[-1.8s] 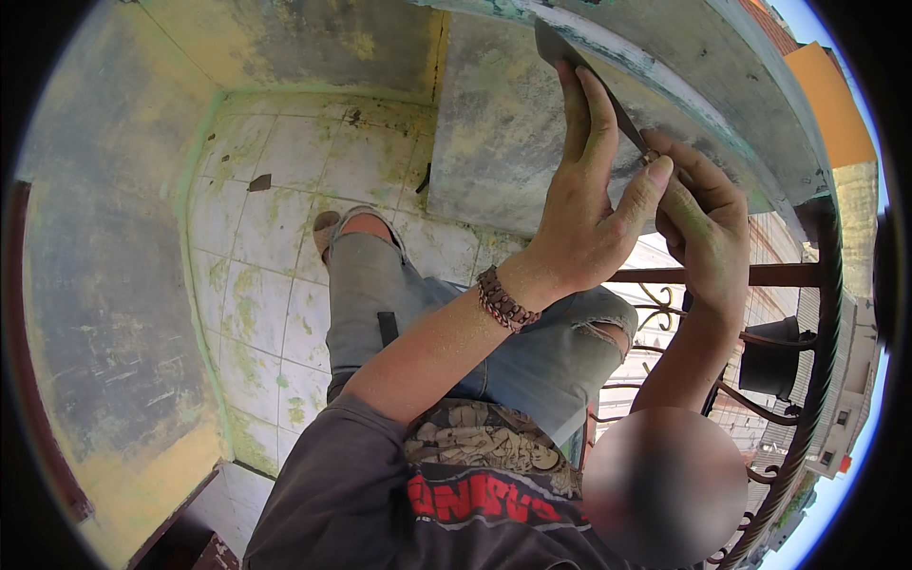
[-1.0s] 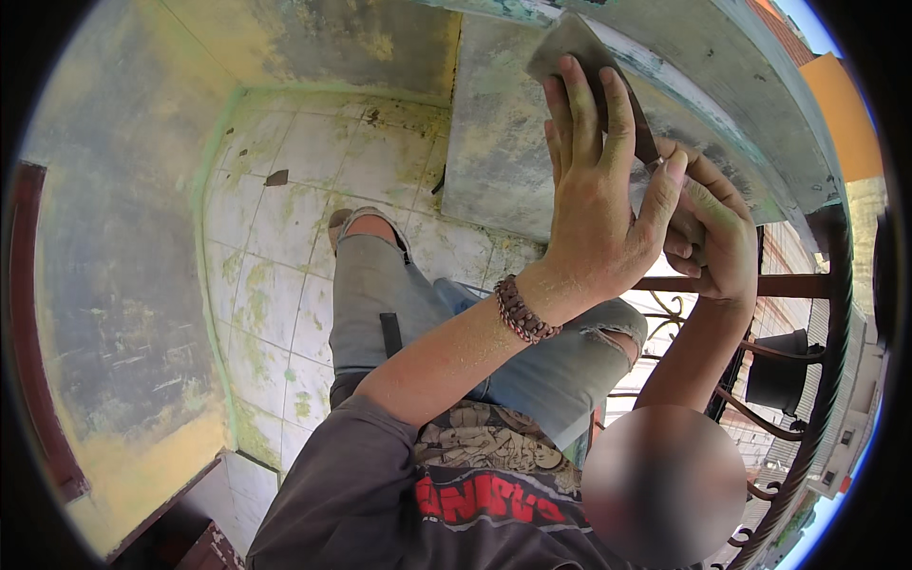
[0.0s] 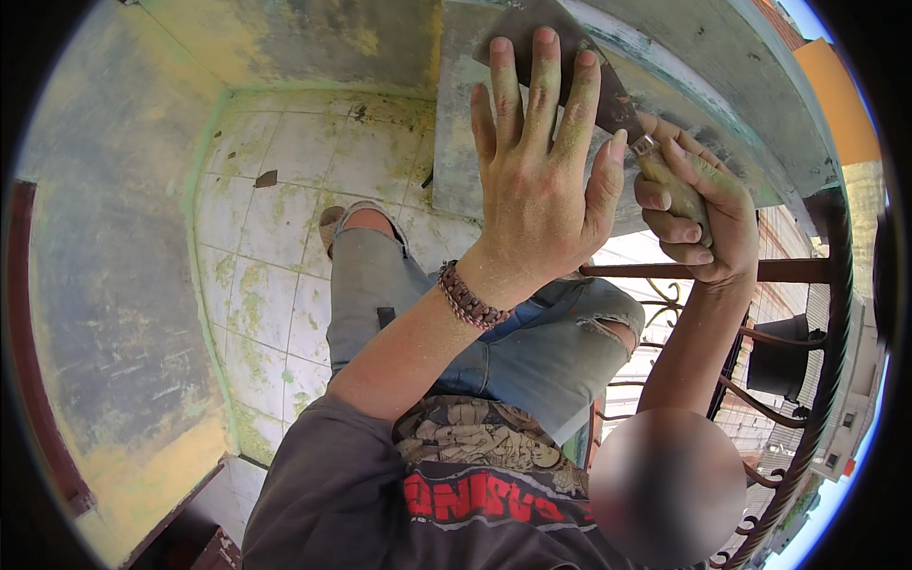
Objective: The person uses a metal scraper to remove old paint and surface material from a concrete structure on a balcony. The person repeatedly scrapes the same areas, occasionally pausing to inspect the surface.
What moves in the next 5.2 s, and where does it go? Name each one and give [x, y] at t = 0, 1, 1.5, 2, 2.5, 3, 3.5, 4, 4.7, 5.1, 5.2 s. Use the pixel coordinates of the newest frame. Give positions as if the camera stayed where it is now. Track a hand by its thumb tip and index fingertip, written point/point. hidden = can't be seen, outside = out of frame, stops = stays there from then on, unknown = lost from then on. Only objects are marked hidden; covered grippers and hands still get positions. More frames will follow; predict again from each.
metal scraper with wooden handle: [621, 114] [646, 125] [599, 96] [629, 115] [650, 124] [638, 110] [632, 109] [640, 106] [593, 81] [601, 208] [588, 228]
left hand: [618, 148]/[594, 64] [635, 177]/[626, 90] [602, 153]/[576, 59] [612, 164]/[606, 70] [625, 177]/[628, 84] [621, 172]/[611, 71] [599, 120]/[560, 75] [627, 87]/[614, 55] [579, 60]/[552, 22] [529, 169]/[518, 157] [498, 163]/[479, 150]
right hand: [678, 136]/[633, 114] [695, 137]/[651, 117] [657, 110]/[609, 99] [680, 127]/[630, 110] [699, 131]/[655, 111] [692, 123]/[649, 104] [700, 145]/[646, 111] [696, 131]/[641, 88] [664, 92]/[600, 71] [637, 235]/[620, 219] [620, 259]/[606, 240]

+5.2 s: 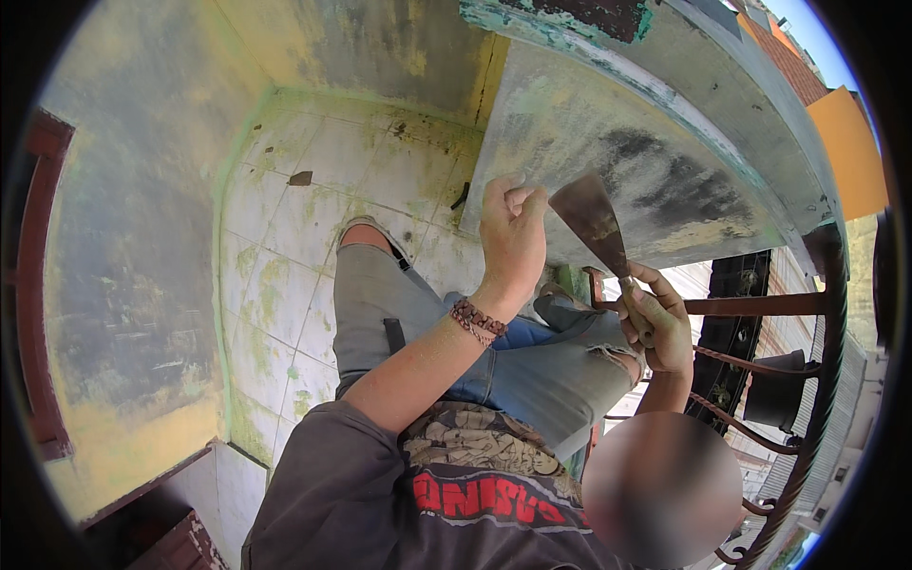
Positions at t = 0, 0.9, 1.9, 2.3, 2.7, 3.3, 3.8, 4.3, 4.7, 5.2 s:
metal scraper with wooden handle: [610, 252] [581, 109] [540, 87] [554, 92] [557, 90] [576, 104] [572, 109] [536, 288] [587, 337] [573, 320]
left hand: [541, 185]/[524, 173] [601, 131]/[547, 60] [554, 96]/[510, 47] [567, 105]/[521, 48] [571, 105]/[522, 49] [594, 130]/[547, 66] [582, 132]/[545, 67] [514, 227]/[509, 227] [496, 78]/[430, 64] outside
right hand: [636, 281]/[624, 265] [617, 138]/[600, 116] [568, 125]/[558, 99] [591, 125]/[577, 104] [598, 126]/[581, 102] [616, 142]/[597, 120] [609, 152]/[593, 129] [578, 323]/[563, 302] [605, 367]/[599, 347] [570, 350]/[579, 332]

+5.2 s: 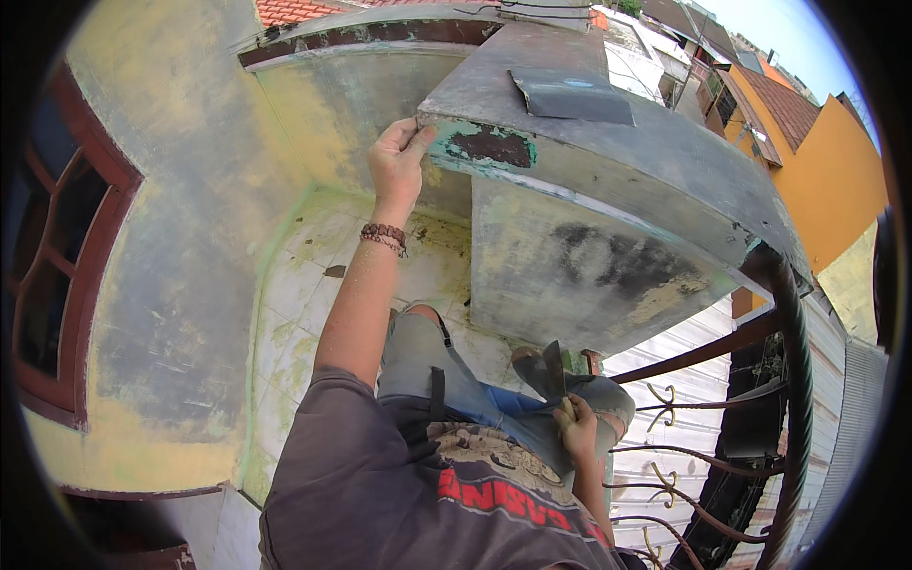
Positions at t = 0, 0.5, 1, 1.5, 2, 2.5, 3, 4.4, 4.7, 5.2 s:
metal scraper with wooden handle: [559, 388] [582, 398] [523, 382] [520, 392] [500, 387] [473, 396] [520, 347] [597, 241] [593, 237] [548, 239]
left hand: [429, 124]/[424, 119] [531, 151]/[516, 106] [509, 165]/[506, 109] [518, 176]/[506, 126] [500, 154]/[506, 134] [512, 167]/[495, 134] [513, 137]/[495, 124] [570, 282]/[584, 223] [551, 265]/[555, 219] [548, 208]/[559, 228]
right hand: [556, 413]/[566, 398] [567, 426]/[578, 410] [524, 406]/[530, 394] [520, 417]/[526, 405] [488, 399]/[497, 394] [472, 408]/[475, 399] [521, 369]/[532, 363] [606, 277]/[622, 251] [605, 284]/[619, 265] [521, 281]/[525, 260]

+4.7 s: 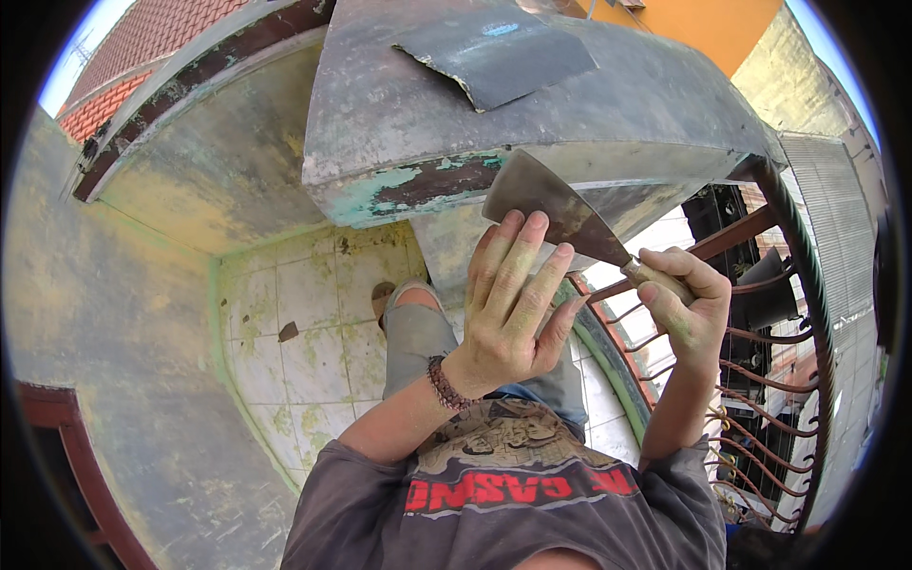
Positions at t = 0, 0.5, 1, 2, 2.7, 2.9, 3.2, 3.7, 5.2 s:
metal scraper with wooden handle: [601, 242] [540, 258] [535, 248] [537, 260] [541, 247] [543, 243] [539, 258] [538, 251] [536, 260]
left hand: [567, 297]/[554, 246] [535, 231]/[550, 240] [532, 216]/[542, 223] [532, 230]/[538, 240] [535, 217]/[542, 228] [539, 217]/[548, 226] [535, 230]/[541, 240] [533, 228]/[538, 242] [535, 236]/[539, 245]
right hand: [634, 291]/[635, 257] [531, 320]/[514, 281] [517, 302]/[486, 295] [520, 317]/[489, 320] [521, 310]/[489, 314] [525, 311]/[491, 316] [521, 319]/[490, 317] [519, 317]/[488, 317] [518, 324]/[486, 311]

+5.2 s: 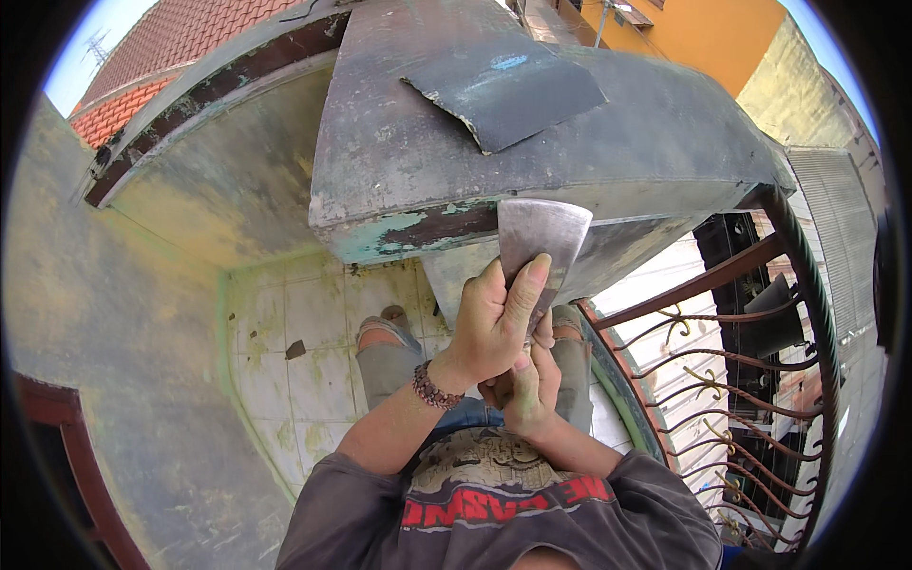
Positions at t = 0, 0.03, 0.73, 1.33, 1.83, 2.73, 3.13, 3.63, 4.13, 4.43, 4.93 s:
metal scraper with wooden handle: [543, 292] [542, 296] [537, 290] [537, 306] [623, 305] [600, 259] [638, 268] [636, 276] [642, 286] [625, 275] [618, 281]
left hand: [542, 270]/[545, 278] [541, 271]/[544, 277] [536, 266]/[539, 274] [523, 284]/[533, 278] [570, 327]/[573, 319] [421, 112]/[427, 74] [419, 116]/[433, 88] unknown
right hand: [523, 355]/[492, 340] [523, 356]/[493, 339] [518, 349]/[490, 336] [557, 358]/[550, 339] [807, 341]/[752, 303] [804, 484]/[726, 410] [832, 467]/[772, 408] [820, 447]/[774, 395] [810, 448]/[775, 400] [806, 434]/[759, 383] [791, 465]/[748, 402]

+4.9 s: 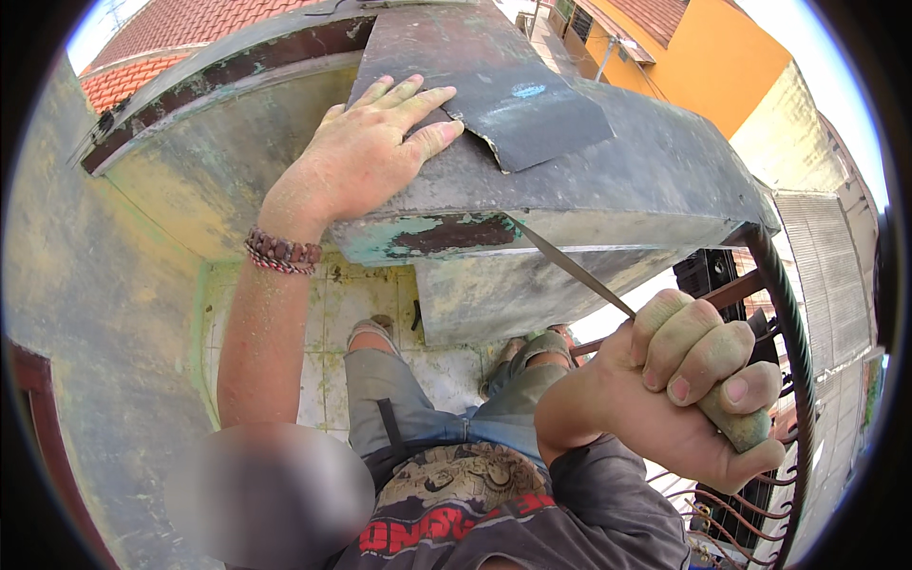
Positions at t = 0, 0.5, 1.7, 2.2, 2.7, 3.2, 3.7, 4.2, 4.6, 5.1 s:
metal scraper with wooden handle: [617, 302] [614, 298] [614, 302] [605, 296] [607, 294] [609, 301] [505, 328] [484, 308] [503, 314] [510, 312]
right hand: [772, 466]/[734, 404] [774, 465]/[729, 402] [773, 491]/[731, 430] [777, 486]/[730, 420] [784, 470]/[736, 399] [767, 502]/[722, 428] [449, 446]/[463, 427] [438, 414]/[433, 398] [488, 382]/[486, 343] [494, 359]/[472, 338]

